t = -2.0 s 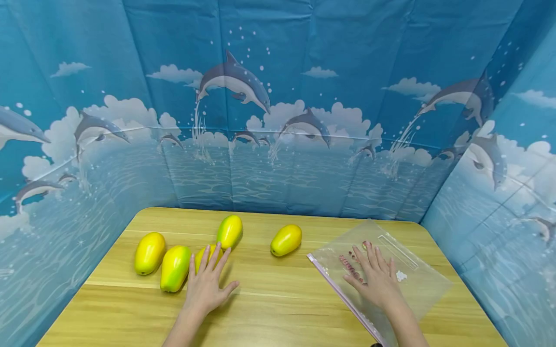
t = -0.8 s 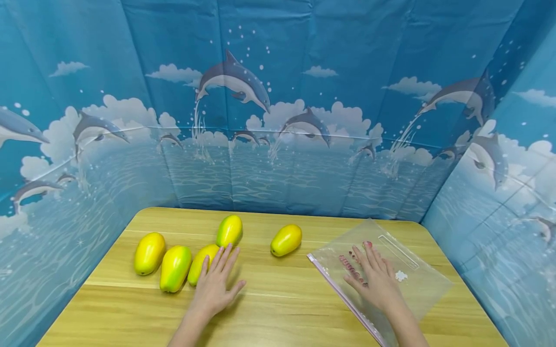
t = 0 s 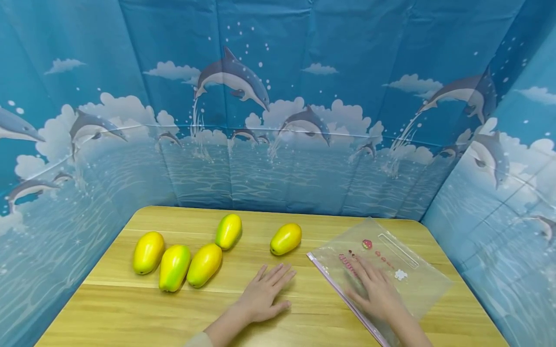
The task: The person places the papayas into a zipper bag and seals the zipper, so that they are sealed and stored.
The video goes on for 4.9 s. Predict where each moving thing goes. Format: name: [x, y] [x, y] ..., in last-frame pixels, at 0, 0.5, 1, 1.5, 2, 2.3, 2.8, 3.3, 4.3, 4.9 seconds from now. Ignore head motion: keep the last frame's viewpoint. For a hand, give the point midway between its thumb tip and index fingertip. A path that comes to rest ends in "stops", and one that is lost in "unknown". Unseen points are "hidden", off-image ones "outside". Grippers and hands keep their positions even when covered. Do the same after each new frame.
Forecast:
left hand: [301, 286] [327, 302] [342, 304] unknown
right hand: [356, 275] [353, 284] [350, 291] [349, 293] [351, 294] [354, 298] [357, 306] [358, 319] [365, 323] [372, 309]

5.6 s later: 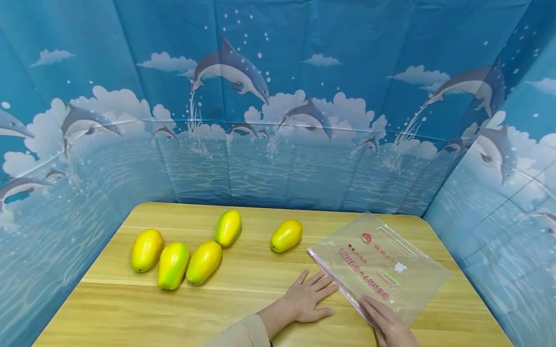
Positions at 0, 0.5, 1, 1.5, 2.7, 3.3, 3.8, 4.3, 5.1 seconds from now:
right hand: [373, 312] [376, 304] [380, 298] [383, 298] stops

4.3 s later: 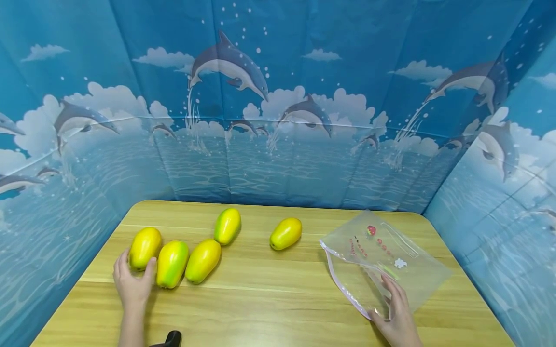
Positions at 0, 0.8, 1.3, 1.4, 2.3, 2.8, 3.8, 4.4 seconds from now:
yellow papaya: [145, 249] [146, 248] [145, 248] [144, 247] [142, 244] [164, 230] [245, 235] [284, 250]
left hand: [150, 254] [151, 257] [150, 255] [149, 255] [146, 250] [168, 238] [248, 242] [287, 256]

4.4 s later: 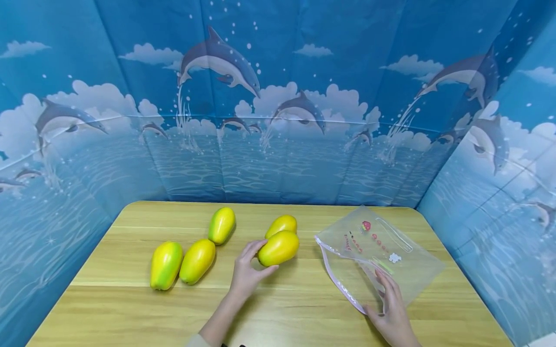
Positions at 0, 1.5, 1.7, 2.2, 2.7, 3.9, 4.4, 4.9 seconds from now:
yellow papaya: [279, 249] [339, 274] [341, 274] [344, 273] [346, 270] [350, 266] [353, 262] [354, 260]
left hand: [282, 254] [341, 276] [343, 276] [347, 274] [350, 272] [351, 267] [354, 265] [356, 263]
right hand: [378, 290] [374, 289] [372, 289] [372, 287] [370, 287] [368, 284] stops

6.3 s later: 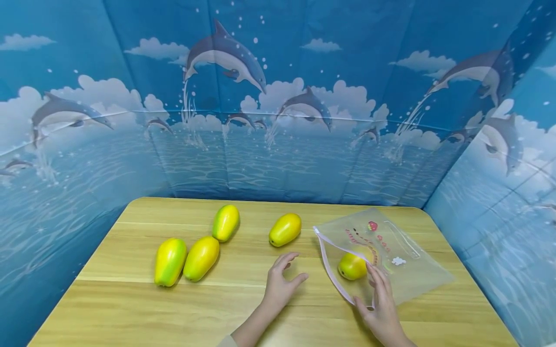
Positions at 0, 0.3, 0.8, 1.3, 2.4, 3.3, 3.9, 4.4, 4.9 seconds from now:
yellow-green papaya: [170, 262] [170, 262] [170, 262] [170, 262] [170, 261] [167, 258] [184, 245] [228, 248] [279, 259]
left hand: [312, 264] [285, 259] [239, 260] [194, 267] [174, 271] [169, 267] [185, 259] [229, 260] [279, 269]

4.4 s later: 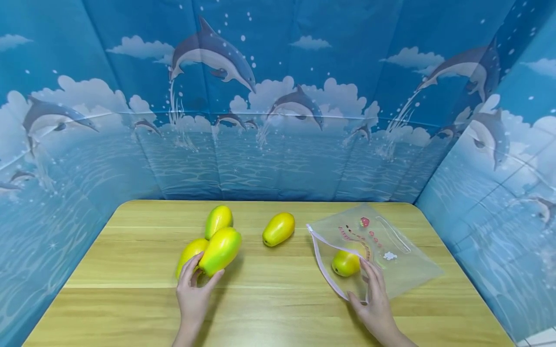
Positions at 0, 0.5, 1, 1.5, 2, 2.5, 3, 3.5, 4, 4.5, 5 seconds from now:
yellow-green papaya: [221, 251] [273, 261] [305, 265] [313, 263] [324, 267] [331, 266] [337, 265] [343, 261] [348, 258] [349, 257] [352, 256]
left hand: [222, 263] [273, 270] [305, 270] [315, 268] [325, 270] [333, 270] [338, 268] [343, 266] [350, 263] stops

